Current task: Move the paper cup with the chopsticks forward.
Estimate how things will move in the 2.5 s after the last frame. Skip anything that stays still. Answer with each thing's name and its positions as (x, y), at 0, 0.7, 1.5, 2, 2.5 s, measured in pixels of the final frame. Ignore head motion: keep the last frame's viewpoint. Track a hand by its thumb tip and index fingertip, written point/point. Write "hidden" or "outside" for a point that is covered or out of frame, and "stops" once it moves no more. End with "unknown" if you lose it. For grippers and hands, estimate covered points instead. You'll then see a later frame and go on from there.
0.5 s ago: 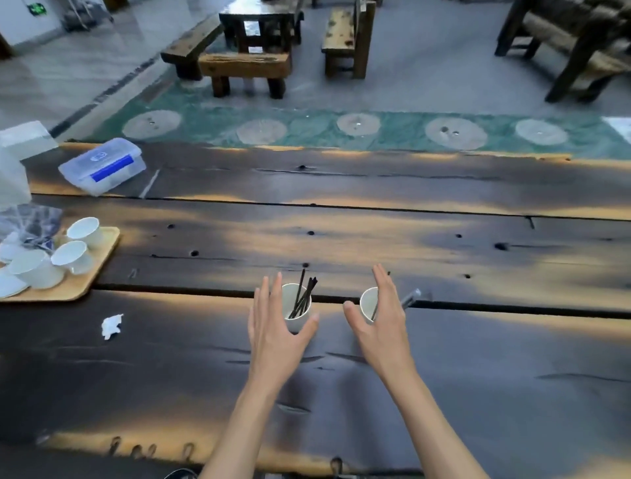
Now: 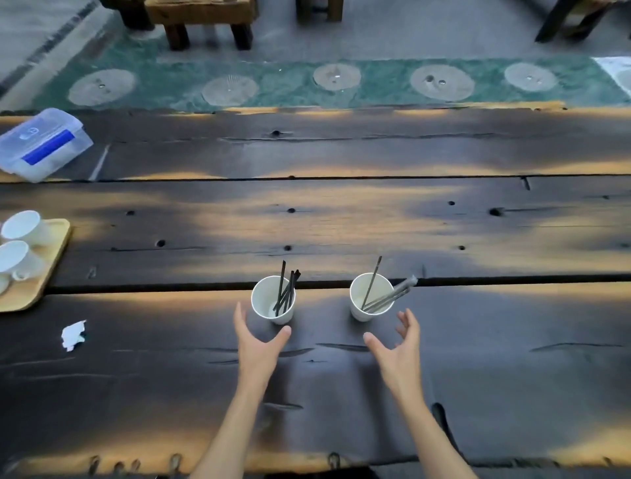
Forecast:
paper cup with black sticks: (274, 300) (272, 285) (282, 151) (295, 135) (300, 138)
paper cup with plastic-wrapped sticks: (371, 296) (367, 274) (351, 134) (354, 126) (354, 133)
left hand: (289, 330)/(241, 303) (295, 301)/(267, 281) (299, 169)/(276, 151) (308, 146)/(288, 133) (313, 150)/(293, 135)
right hand: (365, 337)/(401, 311) (350, 297)/(373, 274) (339, 151)/(360, 138) (344, 139)/(364, 129) (343, 148)/(363, 139)

